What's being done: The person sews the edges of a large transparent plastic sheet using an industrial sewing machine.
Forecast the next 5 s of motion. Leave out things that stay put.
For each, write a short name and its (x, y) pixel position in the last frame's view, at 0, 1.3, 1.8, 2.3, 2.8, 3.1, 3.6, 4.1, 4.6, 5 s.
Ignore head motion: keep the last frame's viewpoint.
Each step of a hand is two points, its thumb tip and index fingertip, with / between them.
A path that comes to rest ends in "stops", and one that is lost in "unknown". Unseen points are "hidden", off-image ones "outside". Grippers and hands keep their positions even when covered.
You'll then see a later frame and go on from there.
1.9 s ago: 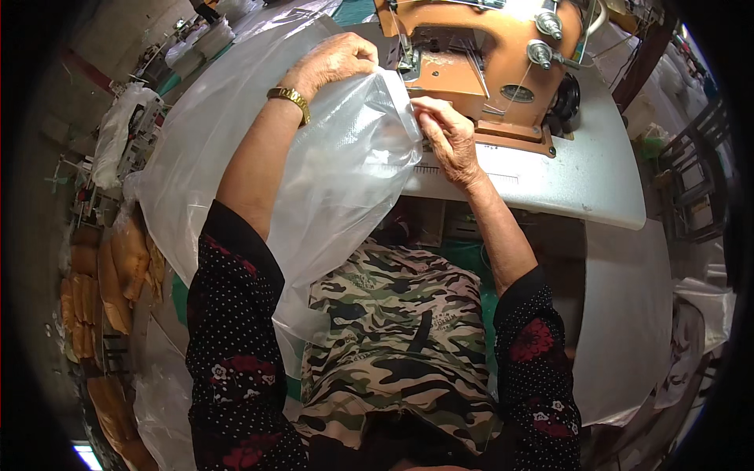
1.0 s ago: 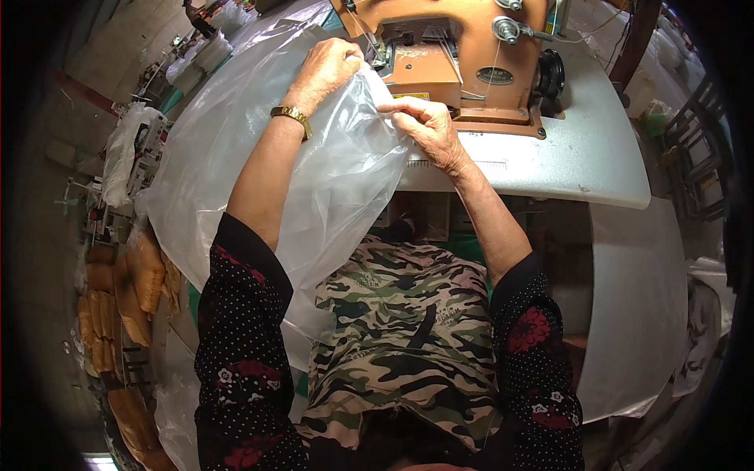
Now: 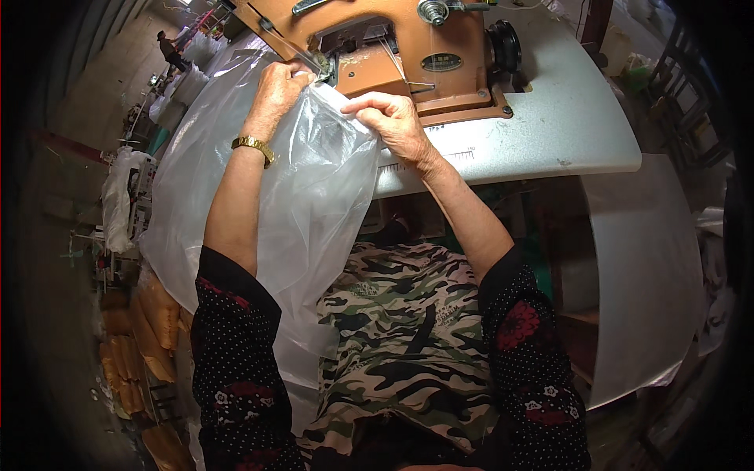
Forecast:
large transparent plastic sheet: (257, 194) (240, 190) (232, 207) (218, 210) (218, 207) (217, 207) (218, 204) (221, 205) (220, 202) (218, 198)
small metal thread snips: hidden hidden hidden (379, 142) (374, 146) (379, 122) (361, 104) (357, 103) (343, 86) (338, 75)
left hand: (310, 77)/(305, 74) (308, 68)/(302, 61) (350, 141)/(338, 116) (326, 131)/(313, 115) (321, 123)/(317, 115) (324, 124)/(320, 117) (322, 126)/(317, 117) (324, 128)/(321, 120) (312, 128)/(310, 117) (296, 120)/(295, 108)
right hand: (359, 115)/(342, 112) (339, 123)/(329, 113) (382, 114)/(377, 100) (402, 138)/(403, 134) (390, 152)/(393, 146) (381, 132)/(392, 125) (367, 117)/(353, 98) (363, 114)/(352, 99) (356, 91)/(363, 86) (354, 86)/(362, 77)

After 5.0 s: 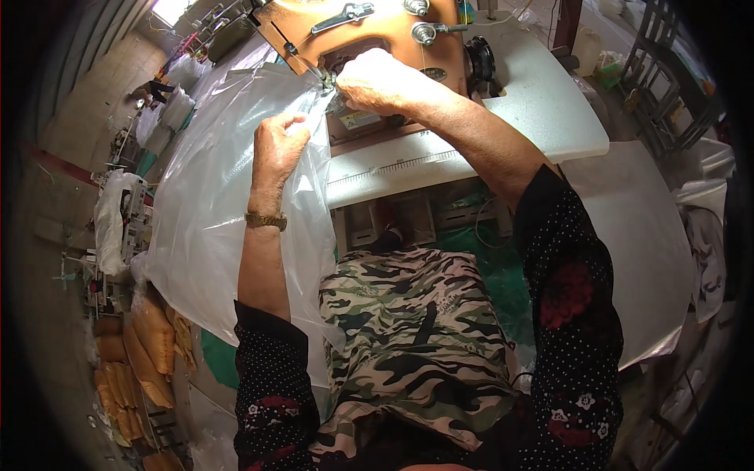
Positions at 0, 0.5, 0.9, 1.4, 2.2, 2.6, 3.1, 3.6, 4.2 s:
large transparent plastic sheet: (231, 200) (234, 200) (234, 199) (233, 206) (235, 216) (239, 212) (241, 207) (237, 207) (235, 208)
small metal thread snips: (339, 89) (351, 107) (359, 120) (370, 137) (399, 134) (363, 154) (359, 137) (365, 149) (361, 152)
left hand: (304, 128)/(302, 118) (308, 129)/(304, 120) (311, 127)/(306, 119) (344, 157)/(337, 148) (360, 171)/(353, 152) (360, 175)/(358, 159) (349, 145)/(341, 125) (353, 168)/(341, 138) (344, 153)/(342, 134)
right hand: (354, 99)/(360, 90) (351, 95)/(355, 89) (353, 99)/(358, 93) (384, 145)/(382, 131) (370, 150)/(358, 141) (365, 132)/(347, 123) (360, 126)/(339, 113) (357, 136)/(343, 125) (358, 135)/(341, 126)

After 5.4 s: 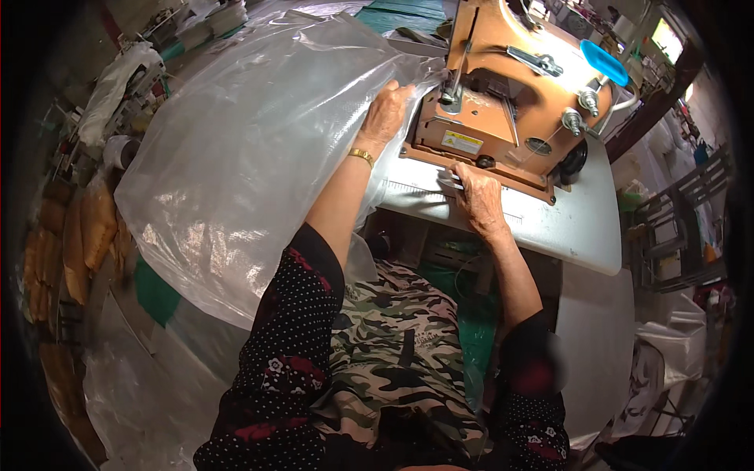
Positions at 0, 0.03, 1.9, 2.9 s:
large transparent plastic sheet: (253, 165) (249, 167) (255, 154) (247, 195)
small metal thread snips: (452, 181) (450, 180) (458, 173) (473, 191)
left hand: (401, 99)/(415, 85) (399, 99)/(411, 84) (368, 120)/(365, 105) (374, 212)/(360, 222)
right hand: (450, 185)/(454, 171) (449, 185)/(452, 170) (456, 181)/(469, 166) (328, 270)/(359, 213)

